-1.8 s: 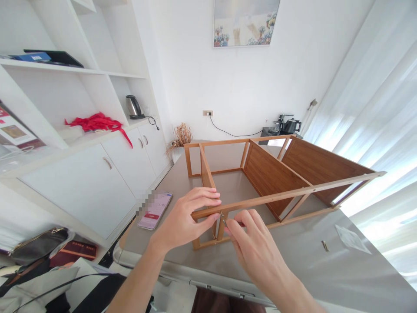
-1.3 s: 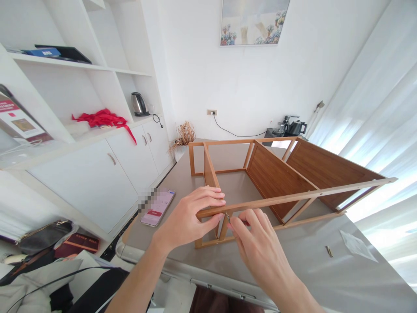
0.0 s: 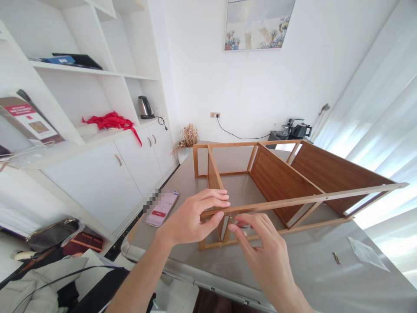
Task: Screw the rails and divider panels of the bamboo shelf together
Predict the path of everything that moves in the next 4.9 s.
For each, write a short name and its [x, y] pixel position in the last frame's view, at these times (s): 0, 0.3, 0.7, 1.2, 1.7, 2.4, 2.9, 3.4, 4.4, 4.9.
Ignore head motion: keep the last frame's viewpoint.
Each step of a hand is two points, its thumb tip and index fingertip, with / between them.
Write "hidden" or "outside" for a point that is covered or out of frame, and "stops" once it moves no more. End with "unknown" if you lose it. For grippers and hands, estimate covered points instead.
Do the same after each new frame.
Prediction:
metal hex key: [241, 226] [230, 223] [229, 222] [229, 222] [222, 219] [230, 221] [234, 222] [218, 229] [235, 220] [230, 225]
left hand: [220, 215]/[232, 208] [221, 215]/[232, 208] [219, 211]/[232, 207] [218, 209]/[232, 207] [212, 202]/[231, 206] [218, 210]/[231, 207] [219, 214]/[229, 207] [217, 217]/[228, 201] [214, 208]/[228, 203] [213, 208]/[229, 203]
right hand: [236, 226]/[235, 223] [233, 231]/[229, 232] [234, 231]/[229, 228] [235, 237]/[227, 226] [231, 225]/[229, 227] [235, 229]/[232, 223] [239, 231]/[236, 222] [227, 233]/[223, 227] [237, 223]/[238, 222] [236, 227]/[232, 222]

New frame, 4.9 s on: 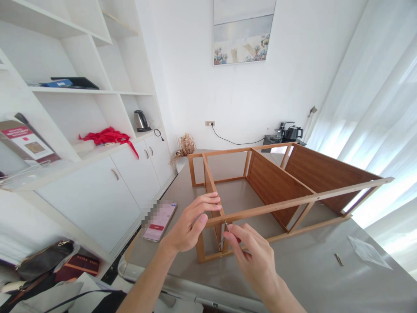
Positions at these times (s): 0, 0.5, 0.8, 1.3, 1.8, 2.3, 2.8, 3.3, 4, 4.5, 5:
metal hex key: [225, 233] [214, 233] [228, 222] [236, 228] [229, 231] [216, 230] [226, 226] [226, 228] [215, 234] [212, 231] [223, 231]
right hand: [231, 235]/[226, 230] [221, 236]/[220, 234] [229, 229]/[225, 210] [234, 231]/[241, 233] [235, 238]/[231, 233] [224, 234]/[222, 232] [230, 229]/[233, 223] [231, 228]/[233, 231] [217, 238]/[222, 230] [221, 235]/[217, 233] [221, 236]/[230, 235]

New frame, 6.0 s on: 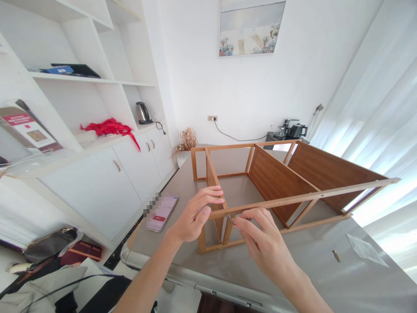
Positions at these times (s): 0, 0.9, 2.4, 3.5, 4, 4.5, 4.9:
metal hex key: [232, 221] [232, 221] [234, 223] [230, 217] [230, 220] [220, 224] [229, 225]
right hand: [244, 226]/[234, 225] [242, 226]/[233, 224] [242, 228]/[234, 223] [240, 226]/[233, 222] [231, 226]/[228, 225] [231, 222]/[221, 226] [230, 241]/[224, 240]

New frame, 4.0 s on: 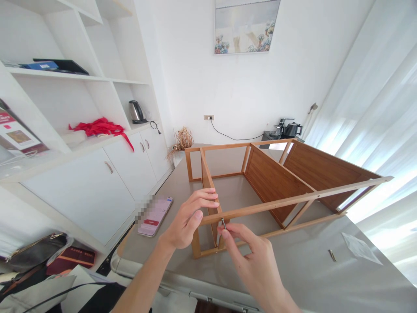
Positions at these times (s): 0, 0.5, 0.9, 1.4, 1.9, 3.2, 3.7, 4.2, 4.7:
metal hex key: [224, 225] [213, 230] [223, 232] [226, 223] [226, 223] [224, 225] [214, 234] [219, 232] [222, 229]
right hand: [225, 232]/[222, 230] [225, 228]/[215, 231] [224, 248]/[217, 248] [240, 229]/[228, 231] [240, 228]/[229, 231] [223, 231]/[217, 233] [224, 230]/[214, 228] [217, 241]/[211, 244] [233, 230]/[222, 232]

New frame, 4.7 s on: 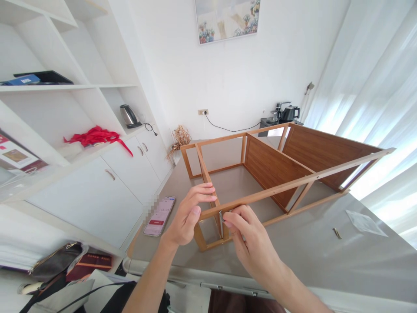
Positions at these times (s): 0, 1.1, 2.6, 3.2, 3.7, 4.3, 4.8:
right hand: [232, 222]/[222, 225] [234, 221]/[225, 226] [222, 222]/[212, 227] [233, 221]/[226, 228] [233, 220]/[226, 225] [240, 219]/[227, 221] [232, 221]/[225, 222]

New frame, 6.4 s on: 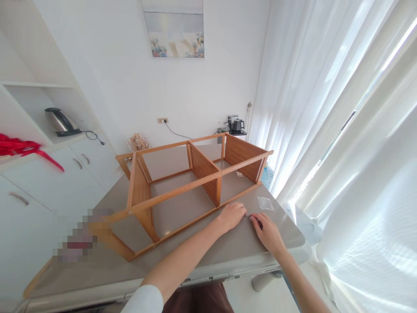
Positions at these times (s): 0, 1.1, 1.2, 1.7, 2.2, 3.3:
metal hex key: [250, 217] [218, 229] [201, 240] [153, 256] [152, 252] hidden
small metal screw: [246, 216] [186, 248] [182, 252] [152, 258] [150, 253] hidden
left hand: [243, 214]/[245, 217] [187, 250]/[192, 247] [181, 255]/[187, 253] [148, 262]/[150, 263] [148, 258]/[150, 262] [146, 237]/[146, 234]
right hand: [254, 219]/[250, 218] [215, 232]/[213, 232] [200, 243]/[198, 241] [159, 255]/[151, 256] [150, 249]/[152, 255] [158, 253]/[159, 257]

